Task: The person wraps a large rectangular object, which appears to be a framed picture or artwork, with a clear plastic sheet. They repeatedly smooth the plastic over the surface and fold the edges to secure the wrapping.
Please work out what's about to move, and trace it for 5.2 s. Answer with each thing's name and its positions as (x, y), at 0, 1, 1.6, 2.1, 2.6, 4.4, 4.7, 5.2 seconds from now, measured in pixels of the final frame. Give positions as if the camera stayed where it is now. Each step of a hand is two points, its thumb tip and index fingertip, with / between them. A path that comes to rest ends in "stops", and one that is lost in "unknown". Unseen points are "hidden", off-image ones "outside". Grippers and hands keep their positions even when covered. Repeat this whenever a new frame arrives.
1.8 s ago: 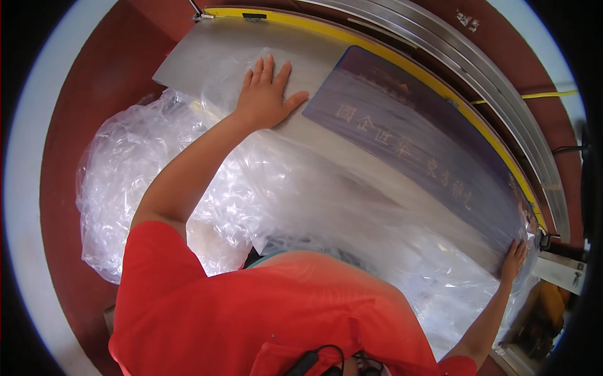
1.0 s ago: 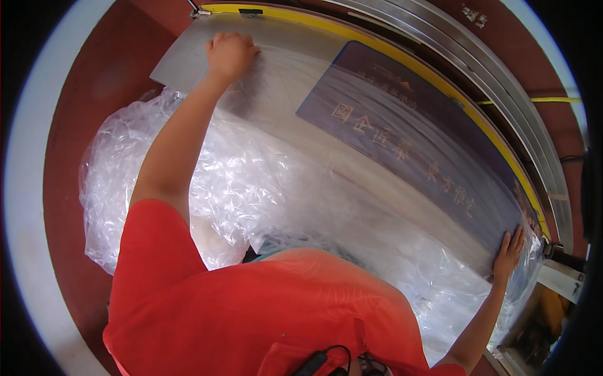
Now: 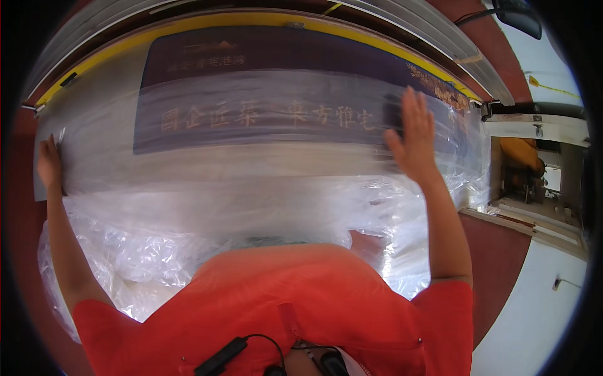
large clear plastic sheet: (264, 164) (268, 127) (262, 131) (252, 141) (308, 162) (251, 162) (257, 132) (230, 135)
left hand: (51, 140)/(49, 142) (67, 64)/(68, 71) (70, 76)/(67, 85) (39, 102)/(43, 100) (342, 50)/(329, 54) (27, 154)/(32, 147) (66, 69)/(68, 73) (75, 68)/(80, 73)
right hand: (393, 128)/(414, 97) (421, 51)/(419, 58) (430, 60)/(425, 62) (374, 40)/(368, 47) (357, 49)/(351, 56) (414, 68)/(410, 72) (426, 55)/(425, 63) (441, 65)/(430, 61)

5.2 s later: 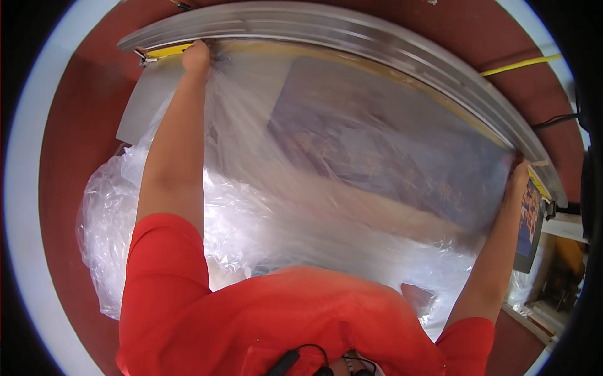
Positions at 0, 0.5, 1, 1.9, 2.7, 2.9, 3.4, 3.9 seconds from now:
large clear plastic sheet: (339, 169) (335, 167) (300, 203) (302, 257) (355, 239) (363, 255) (378, 284) (313, 236)
left hand: (199, 43)/(202, 50) (195, 55)/(198, 63) (135, 161)/(133, 168) (112, 28)/(141, 26) (369, 112)/(361, 95) (369, 165)/(374, 144) (380, 259)/(394, 260) unknown
right hand: (524, 155)/(516, 148) (514, 140)/(511, 143) (430, 238)/(428, 222) (474, 291)/(473, 285) (388, 260)/(377, 254) (382, 266)/(380, 261) (500, 211)/(515, 194) (385, 283)/(383, 257)

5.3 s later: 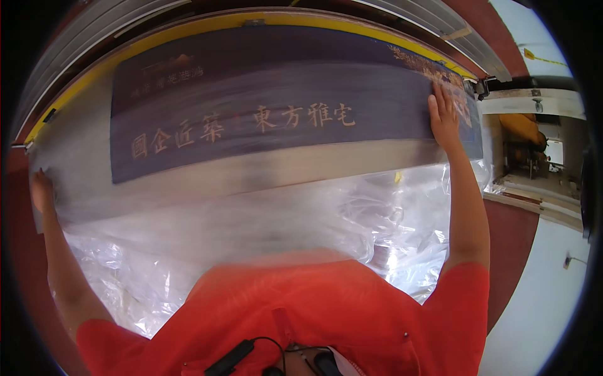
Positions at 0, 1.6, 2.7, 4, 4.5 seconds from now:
large clear plastic sheet: (259, 179) (302, 207) (264, 187) (242, 142) (243, 149)
left hand: (39, 173)/(39, 177) (29, 174)/(27, 171) (32, 193)/(32, 185) (41, 115)/(49, 121) (33, 118)/(39, 111)

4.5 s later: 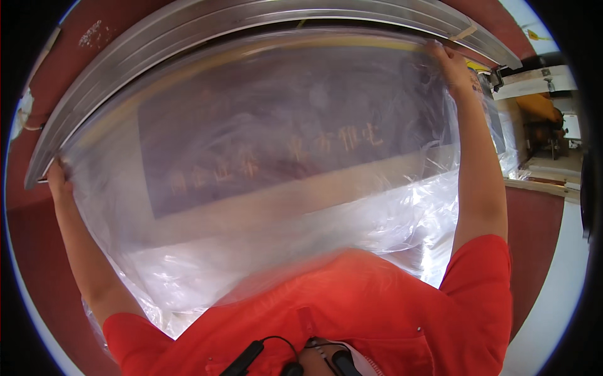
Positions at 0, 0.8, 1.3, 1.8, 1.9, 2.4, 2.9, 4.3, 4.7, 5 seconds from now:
large clear plastic sheet: (273, 174) (334, 182) (293, 223) (323, 192) (311, 186) (263, 204) (225, 237) (312, 238) (305, 193) (297, 205)
left hand: (53, 161)/(58, 153) (353, 61)/(343, 59) (74, 279)/(75, 275) (63, 167)/(63, 170) (65, 178)/(64, 181) (67, 202)/(65, 203) (68, 214)/(66, 215) (70, 190)/(69, 193) (66, 201)/(64, 204) (67, 206)/(66, 209)
right hand: (432, 45)/(430, 51) (361, 69)/(363, 71) (367, 207)/(362, 196) unknown

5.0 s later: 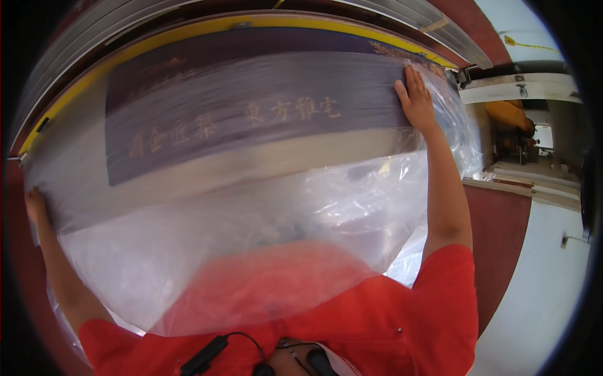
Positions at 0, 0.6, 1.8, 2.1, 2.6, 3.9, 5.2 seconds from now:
large clear plastic sheet: (254, 183) (256, 174) (236, 144) (232, 145) (271, 158) (273, 150) (150, 242)
right hand: (396, 87)/(409, 70) (402, 60)/(406, 62) (430, 49)/(425, 53) (399, 39)/(395, 41) (349, 54)/(348, 57) (491, 122)/(513, 104) (157, 332)/(154, 342)

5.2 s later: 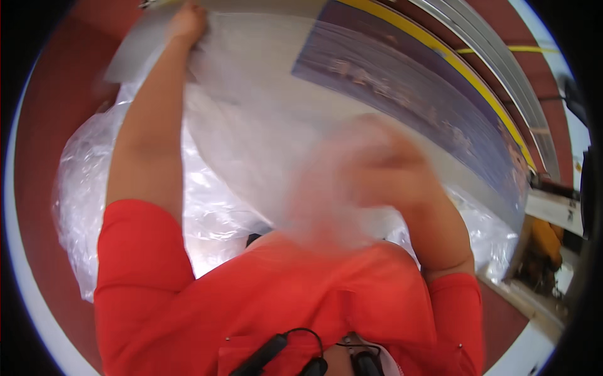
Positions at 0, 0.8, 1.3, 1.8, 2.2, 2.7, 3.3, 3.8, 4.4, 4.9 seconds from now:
large clear plastic sheet: (292, 146) (409, 180) (394, 164) (401, 166) (405, 155) (396, 127) (389, 133) (385, 130) (434, 182) (443, 191)
left hand: (201, 8)/(194, 9) outside/(186, 1) (176, 10)/(171, 12) (158, 20)/(156, 22) (134, 6)/(137, 8) outside outside outside (406, 45)/(398, 36) (499, 141)/(486, 136)
right hand: (361, 220)/(332, 232) (531, 241)/(527, 241) (494, 178)/(511, 171) (513, 171)/(518, 170) (522, 170)/(521, 174) (524, 142)/(522, 152) (531, 162)/(524, 162) (502, 115)/(502, 108) (431, 158)/(450, 127) (448, 198)/(474, 181)

